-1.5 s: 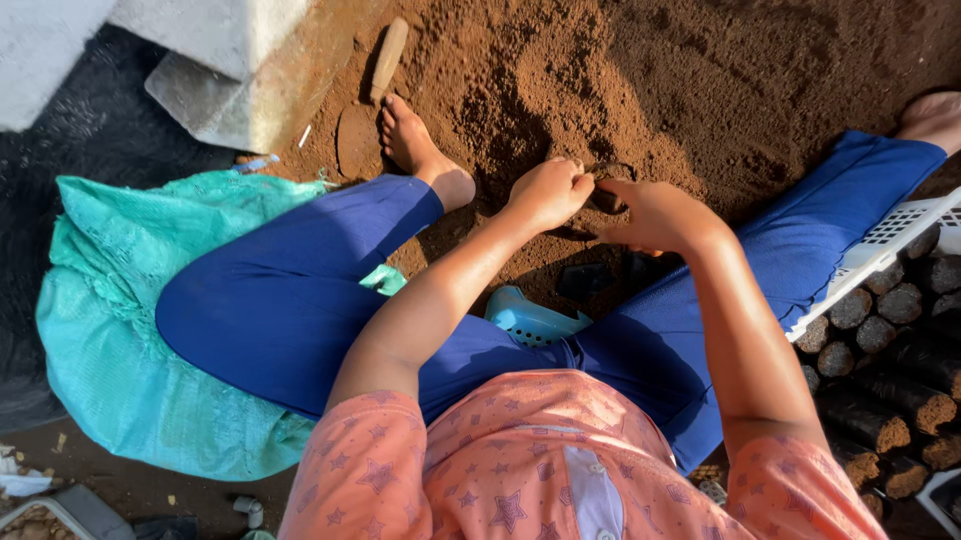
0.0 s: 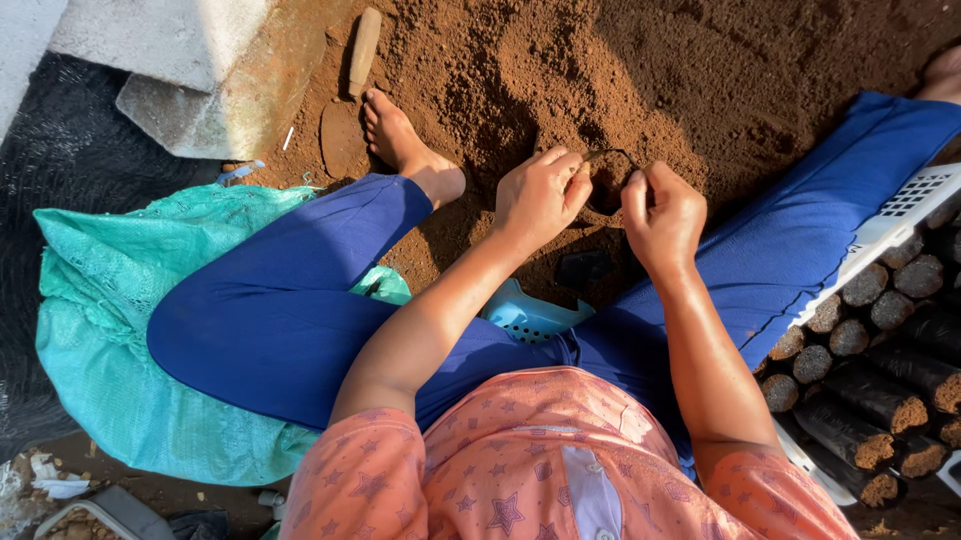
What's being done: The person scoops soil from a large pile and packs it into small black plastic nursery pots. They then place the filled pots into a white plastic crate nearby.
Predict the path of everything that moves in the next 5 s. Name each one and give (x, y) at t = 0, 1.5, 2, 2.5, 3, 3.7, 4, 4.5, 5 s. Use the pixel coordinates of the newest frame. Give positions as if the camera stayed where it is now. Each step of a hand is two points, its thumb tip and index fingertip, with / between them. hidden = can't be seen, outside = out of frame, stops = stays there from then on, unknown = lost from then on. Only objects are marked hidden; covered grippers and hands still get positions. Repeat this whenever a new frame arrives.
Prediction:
black plastic nursery pot: (608, 180) (597, 172) (594, 172) (573, 189) (587, 187) stops
left hand: (583, 174)/(574, 179) (591, 144)/(583, 141) (570, 188)/(582, 158) (549, 179)/(541, 185) (569, 189)/(551, 197) (565, 180)/(556, 187) (560, 175)/(553, 186) (558, 154)/(559, 170) (534, 141)/(583, 175)
right hand: (637, 176)/(647, 197) (726, 63)/(697, 62) (645, 109)/(640, 128) (595, 187)/(605, 192) (629, 166)/(631, 177) (626, 181)/(634, 197) (613, 179)/(622, 190) (628, 170)/(617, 159) (680, 164)/(635, 140)

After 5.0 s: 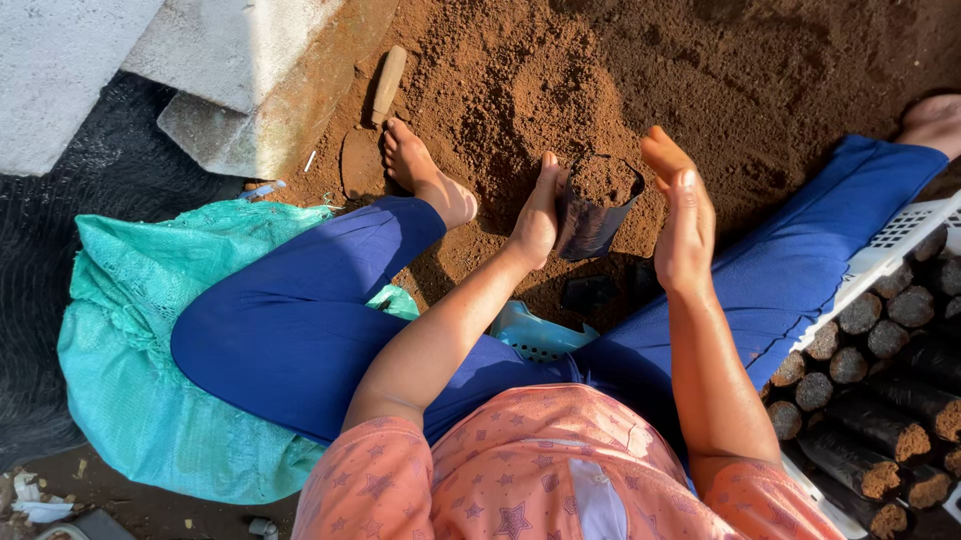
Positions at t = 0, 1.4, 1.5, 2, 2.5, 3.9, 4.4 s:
black plastic nursery pot: (596, 204) (575, 204) (579, 205) (586, 207) (585, 213) (597, 227) (653, 249)
left hand: (548, 161)/(592, 193) (532, 162)/(587, 171) (538, 170)/(586, 173) (559, 193)/(583, 170) (572, 209)/(554, 194) (559, 191)/(562, 204) (619, 225)/(637, 219)
right hand: (686, 173)/(643, 155) (551, 248)/(604, 182) (563, 237)/(603, 178) (640, 199)/(597, 171) (615, 212)/(629, 212) (643, 216)/(633, 223) (645, 261)/(693, 203)

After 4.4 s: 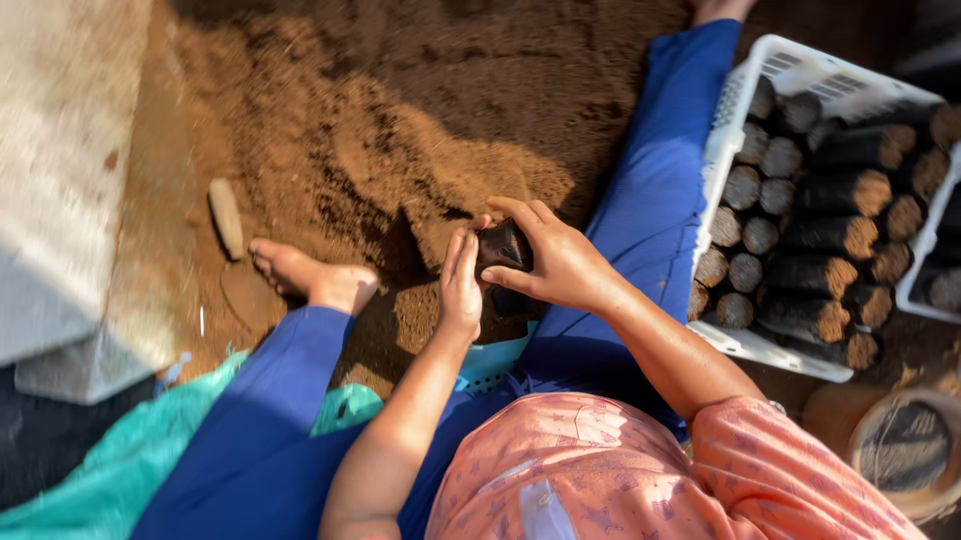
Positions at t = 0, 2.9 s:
right hand: (491, 278)/(497, 204) (818, 144)/(827, 153)

